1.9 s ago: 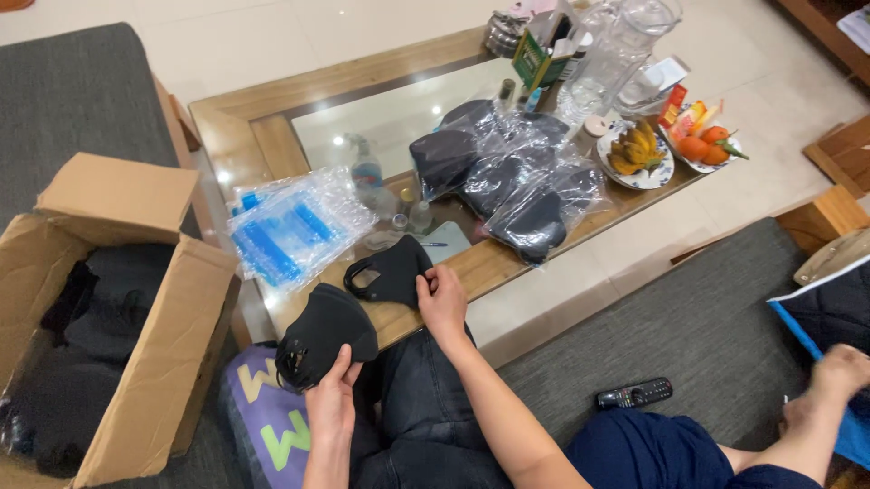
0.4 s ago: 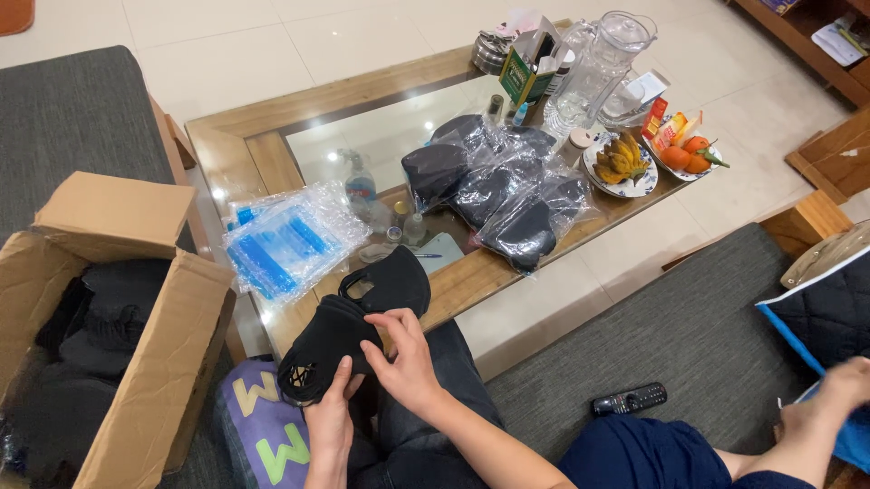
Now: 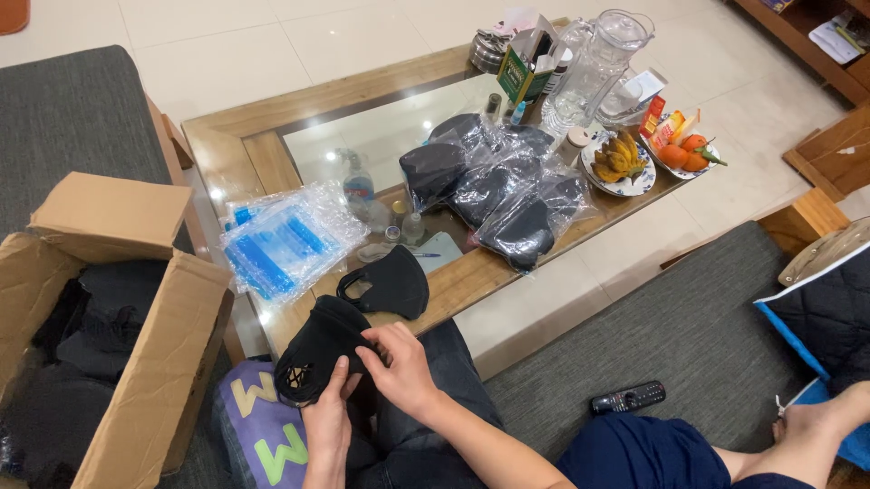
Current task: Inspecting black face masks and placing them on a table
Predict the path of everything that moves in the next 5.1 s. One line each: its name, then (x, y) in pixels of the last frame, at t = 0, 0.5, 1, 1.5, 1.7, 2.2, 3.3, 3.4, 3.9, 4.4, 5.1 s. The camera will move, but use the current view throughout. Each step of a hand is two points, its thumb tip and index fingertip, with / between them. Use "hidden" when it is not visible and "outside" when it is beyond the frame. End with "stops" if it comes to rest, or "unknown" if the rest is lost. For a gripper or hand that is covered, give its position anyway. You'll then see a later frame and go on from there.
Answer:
black face mask: hidden hidden hidden (333, 327) (362, 307) (387, 282) stops
left hand: (342, 365)/(330, 350) (345, 365)/(333, 350) (347, 365)/(335, 349) (351, 364)/(341, 350) (342, 361)/(335, 349) (340, 363)/(332, 352) (358, 364)/(351, 349) (357, 364)/(350, 349) (354, 362)/(340, 347) stops
right hand: (364, 352)/(363, 334) (366, 346)/(361, 314) (365, 348)/(368, 334) (371, 343)/(368, 333) (393, 315)/(395, 306) (413, 291)/(422, 281) (367, 348)/(369, 304) (367, 349)/(370, 303) (372, 345)/(370, 311) (372, 343)/(372, 310) (370, 348)/(365, 335)

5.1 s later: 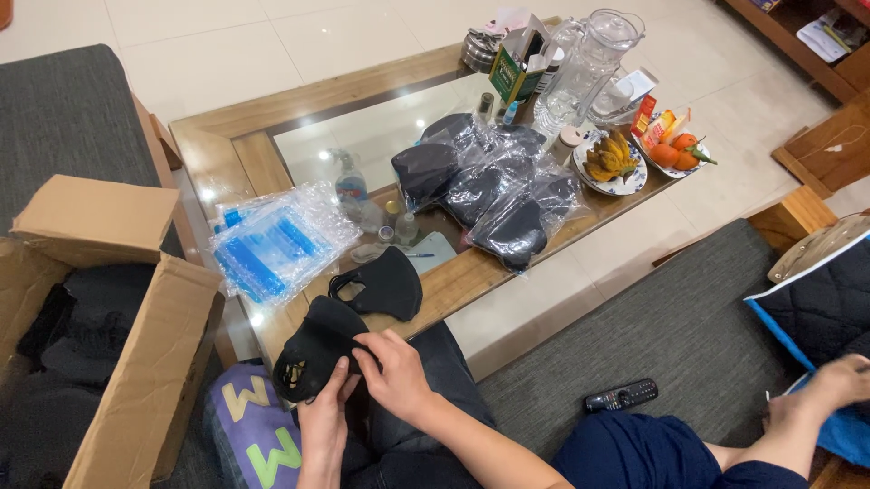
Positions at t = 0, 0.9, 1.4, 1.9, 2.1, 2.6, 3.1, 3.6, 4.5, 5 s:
black face mask: (326, 340) (371, 287) (372, 285) (377, 285) (377, 285) (377, 285) (377, 285) (377, 285) hidden hidden
black face mask: hidden hidden hidden hidden hidden hidden (317, 346) (352, 308) (376, 286) (376, 288)
left hand: (342, 367)/(333, 354) (324, 369)/(316, 358) (333, 370)/(321, 356) (345, 373)/(335, 357) (345, 372)/(335, 357) (340, 371)/(327, 360) (335, 370)/(323, 357) (327, 369)/(317, 356) (332, 372)/(319, 360) (335, 373)/(321, 357)
right hand: (361, 355)/(356, 342) (403, 294)/(406, 284) (400, 297)/(409, 273) (355, 347)/(359, 309) (356, 352)/(356, 313) (354, 353)/(351, 321) (352, 360)/(350, 347) (381, 321)/(380, 313) (402, 302)/(410, 277) (401, 302)/(406, 282)

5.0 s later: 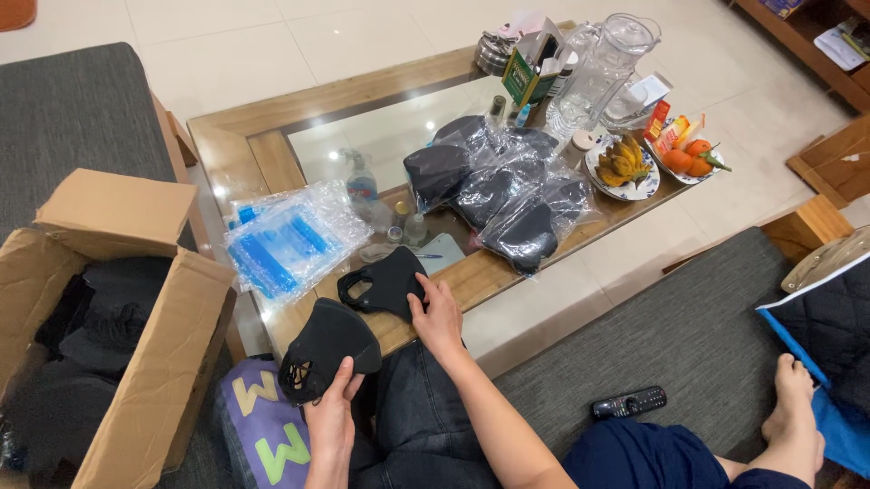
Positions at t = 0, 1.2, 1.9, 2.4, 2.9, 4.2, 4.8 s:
black face mask: hidden hidden hidden hidden (333, 340) (387, 283) (387, 283)
right hand: (413, 298)/(418, 277) (368, 349)/(367, 315) (373, 341)/(367, 318) (372, 343)/(368, 316) (370, 348)/(372, 339) (417, 292)/(421, 287) (415, 293)/(419, 281)

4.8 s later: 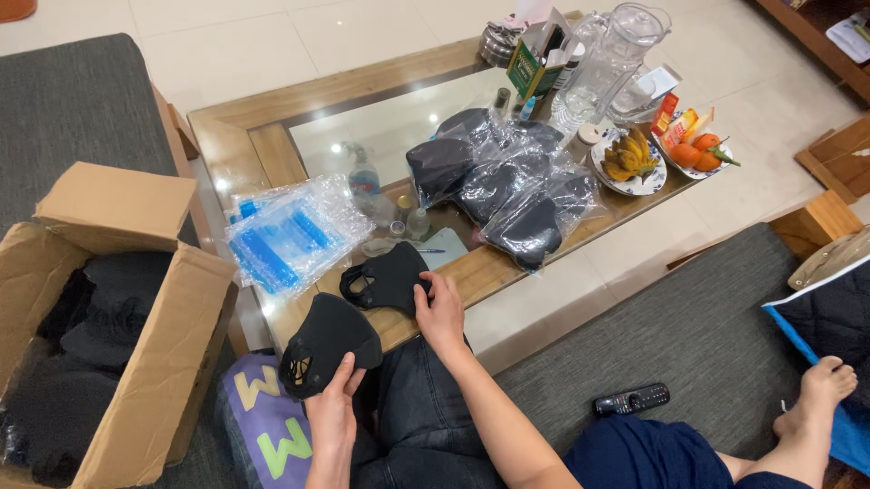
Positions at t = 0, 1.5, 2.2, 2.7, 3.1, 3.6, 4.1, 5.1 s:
black face mask: hidden hidden (334, 335) (388, 277) stops
left hand: (348, 361)/(333, 343) (353, 362)/(335, 345) (355, 362)/(338, 345) (337, 359)/(326, 345) (342, 361)/(330, 348) (350, 362)/(334, 342) (360, 362)/(353, 345) (352, 361)/(338, 344)
right hand: (418, 288)/(422, 277) (372, 345)/(371, 314) (375, 341)/(372, 328) (417, 290)/(416, 283) (416, 289)/(424, 271) (413, 290)/(418, 271) (371, 341)/(371, 307) (372, 344)/(375, 335)

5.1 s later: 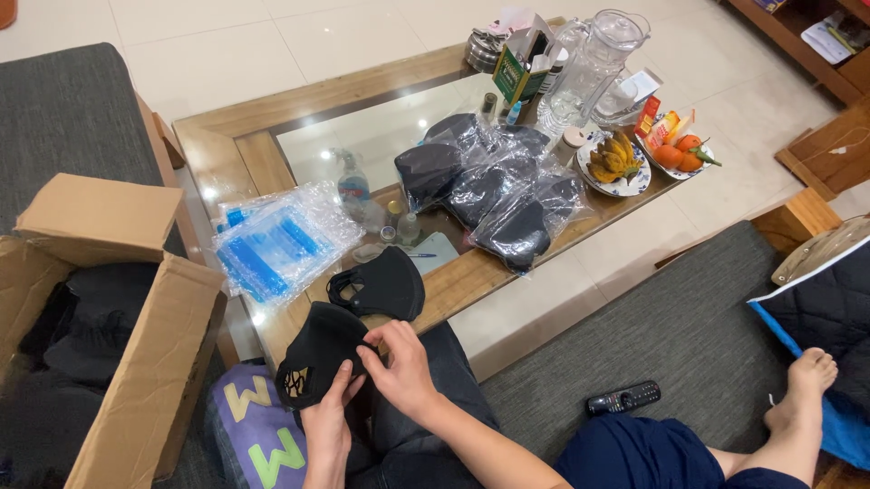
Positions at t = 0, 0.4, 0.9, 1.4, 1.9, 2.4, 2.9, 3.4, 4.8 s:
stack of black face masks: (321, 355) (319, 359) (303, 356) (308, 359) (315, 355) (328, 349) (325, 353) (314, 363) (305, 358)
black face mask: hidden (329, 341) (369, 295) (379, 288) (378, 284) (382, 284) (382, 284) (382, 284) hidden
black face mask: hidden hidden hidden hidden hidden hidden hidden (322, 348) (376, 285)
left hand: (345, 369)/(330, 352) (351, 371)/(335, 351) (327, 369)/(330, 367) (329, 372)/(321, 361) (335, 370)/(324, 356) (349, 372)/(346, 361) (348, 369)/(337, 353) (342, 370)/(324, 352) (329, 370)/(322, 359)
right hand: (364, 352)/(367, 342) (367, 352)/(363, 338) (396, 307)/(400, 298) (406, 297)/(412, 288) (405, 297)/(410, 280) (361, 344)/(363, 313) (361, 349)/(358, 315) (359, 354)/(359, 341) (404, 298)/(408, 288)

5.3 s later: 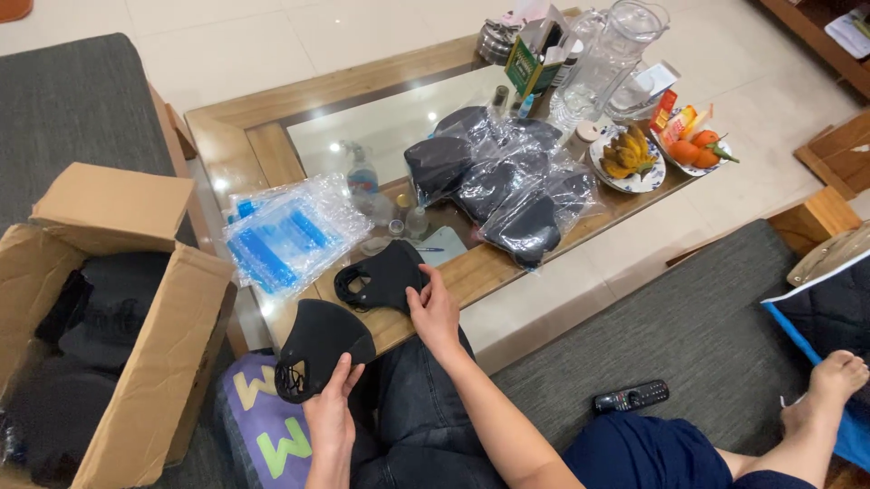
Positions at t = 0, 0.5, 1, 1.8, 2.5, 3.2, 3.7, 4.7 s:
black face mask: hidden hidden hidden (335, 338) (365, 294) (384, 279) stops
right hand: (412, 292)/(422, 268) (408, 296)/(412, 276) (373, 341)/(369, 308) (366, 353)/(364, 339) (394, 313)/(394, 305) (412, 296)/(421, 270) (408, 298)/(417, 270) (366, 350)/(362, 324)

